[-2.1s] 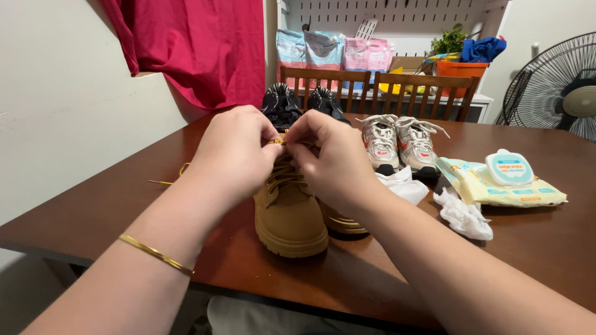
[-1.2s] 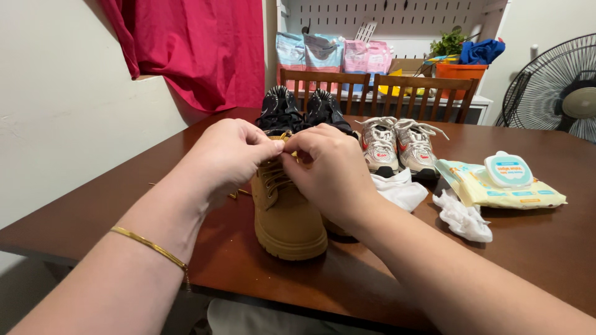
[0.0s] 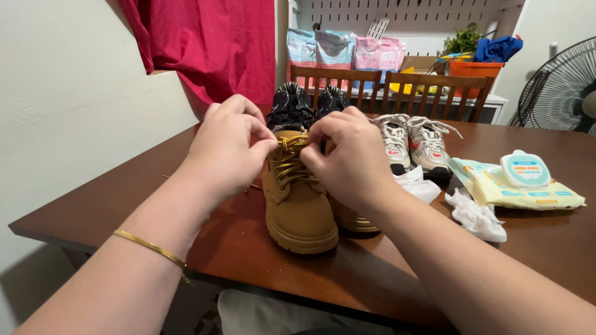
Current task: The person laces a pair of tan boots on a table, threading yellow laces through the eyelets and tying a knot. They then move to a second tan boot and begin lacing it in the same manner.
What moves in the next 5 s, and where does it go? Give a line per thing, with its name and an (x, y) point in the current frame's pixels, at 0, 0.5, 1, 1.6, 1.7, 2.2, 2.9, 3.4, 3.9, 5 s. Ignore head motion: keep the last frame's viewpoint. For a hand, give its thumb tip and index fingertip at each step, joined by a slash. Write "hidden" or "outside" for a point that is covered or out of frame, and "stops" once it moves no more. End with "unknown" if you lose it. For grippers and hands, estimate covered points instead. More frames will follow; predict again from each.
tan boot: (298, 197) (298, 197) (298, 197) (298, 197) (298, 197) (301, 198) (283, 185) (295, 191) (280, 180) (163, 170)
yellow shoelace: (254, 187) (254, 187) (254, 187) (254, 187) (254, 187) (254, 187) (254, 187) (254, 187) (219, 179) (109, 172)
left hand: (274, 147)/(269, 147) (270, 156)/(266, 156) (279, 157)/(270, 156) (273, 157)/(266, 158) (273, 159)/(265, 160) (289, 132)/(284, 131) (282, 137)/(284, 141) (252, 128)/(261, 125) (212, 171)/(211, 168) (91, 134)/(98, 129)
right hand: (308, 150)/(314, 145) (318, 155)/(324, 149) (309, 154)/(315, 147) (320, 154)/(326, 158) (320, 154)/(326, 158) (302, 167)/(320, 161) (274, 238)/(316, 159) (305, 169)/(327, 135) (270, 241)/(311, 146) (170, 199)/(210, 133)

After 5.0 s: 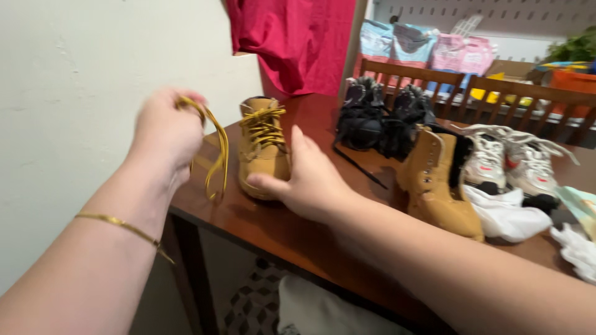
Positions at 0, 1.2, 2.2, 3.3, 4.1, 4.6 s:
tan boot: (264, 151) (291, 141) (308, 149) stops
tan boot: (438, 186) (454, 196) (374, 193) (398, 196) stops
yellow shoelace: (214, 144) (288, 187) (268, 191) (380, 165) (416, 127) (403, 191)
left hand: (199, 107)/(205, 103) (305, 181)/(239, 136) (286, 182)/(228, 155) (358, 128)/(351, 130) (307, 106)/(306, 124) (382, 141)/(377, 151)
right hand: (256, 178)/(299, 120) (418, 184)/(455, 146) (348, 182)/(374, 151) (429, 138)/(420, 142) (513, 148)/(511, 139) (404, 150)/(393, 147)

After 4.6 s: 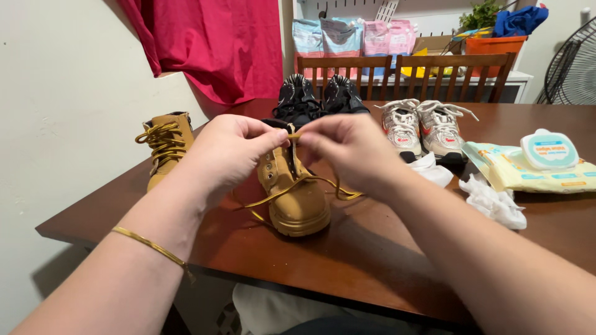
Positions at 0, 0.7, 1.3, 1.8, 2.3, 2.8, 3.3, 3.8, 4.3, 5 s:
yellow shoelace: (298, 177) (314, 184) (323, 183) (321, 181) (302, 192) (304, 202) (312, 207) (315, 208) (314, 208) (305, 178)
left hand: (281, 134)/(283, 144) (297, 157)/(294, 168) (293, 158)/(290, 165) (302, 167)/(291, 168) (295, 169)/(284, 172) (297, 167)/(287, 177) (298, 167)/(288, 175) (294, 166)/(287, 172) (286, 175)/(283, 175) (246, 145)/(245, 148)
right hand: (304, 139)/(297, 138) (322, 154)/(309, 137) (328, 154)/(323, 151) (324, 158)/(323, 155) (308, 173)/(305, 170) (310, 171)/(309, 169) (310, 171)/(308, 169) (309, 170)/(304, 166) (300, 172)/(298, 167) (288, 186)/(287, 155)

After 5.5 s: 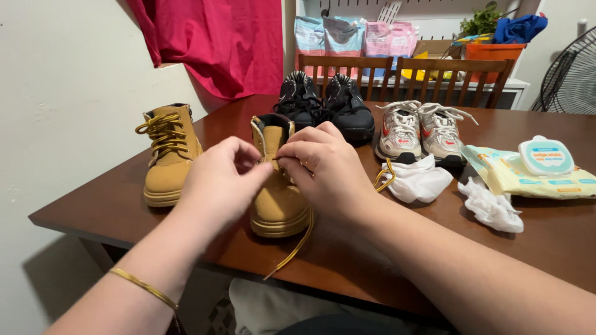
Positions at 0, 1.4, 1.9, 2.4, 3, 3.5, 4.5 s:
yellow shoelace: (307, 223) (350, 186) (247, 164) (206, 112) (224, 120) (238, 108) (272, 87)
left hand: (271, 169)/(258, 164) (246, 169)/(249, 173) (177, 122)/(185, 126) outside outside outside outside
right hand: (285, 165)/(281, 157) (262, 177)/(260, 166) (254, 201)/(267, 154) (259, 203)/(270, 159) (327, 241)/(311, 232) (330, 232)/(316, 234) (284, 36)/(270, 40)

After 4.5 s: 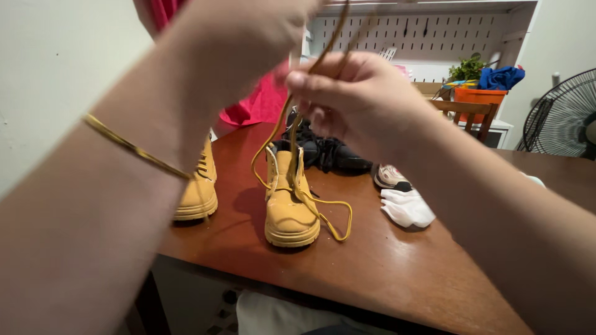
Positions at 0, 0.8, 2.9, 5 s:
yellow shoelace: (291, 121) (300, 196) (283, 55) (322, 183)
left hand: (321, 17)/(327, 17) (273, 181)/(271, 198) (251, 132)/(258, 148) (324, 189)/(338, 193)
right hand: (306, 81)/(293, 82) (309, 175)/(300, 189) (340, 5)/(328, 33) (325, 35)/(314, 39)

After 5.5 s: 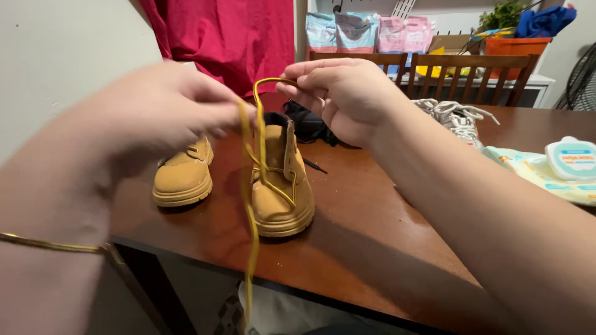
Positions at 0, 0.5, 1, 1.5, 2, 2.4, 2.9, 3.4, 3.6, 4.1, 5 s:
yellow shoelace: (258, 140) (241, 133) (235, 84) (216, 91) (294, 125) (303, 148) (315, 154) (383, 147) (371, 125) (279, 135) (301, 173)
left hand: (233, 115)/(238, 123) (242, 92)/(267, 115) (231, 34)/(253, 46) (203, 15)/(210, 34) (256, 67)/(250, 80) (151, 79)/(148, 91) (201, 147)/(185, 150) (325, 160)/(325, 173) (312, 164)/(302, 173) (208, 154)/(199, 159) (300, 172)/(293, 184)
right hand: (302, 73)/(290, 71) (279, 81)/(260, 73) (305, 164)/(278, 141) (293, 150)/(275, 128) (274, 61)/(263, 53) (375, 104)/(367, 103) (384, 109)/(369, 121) (341, 137)/(327, 149) (348, 123)/(332, 138) (367, 109)/(352, 113) (315, 160)/(312, 165)

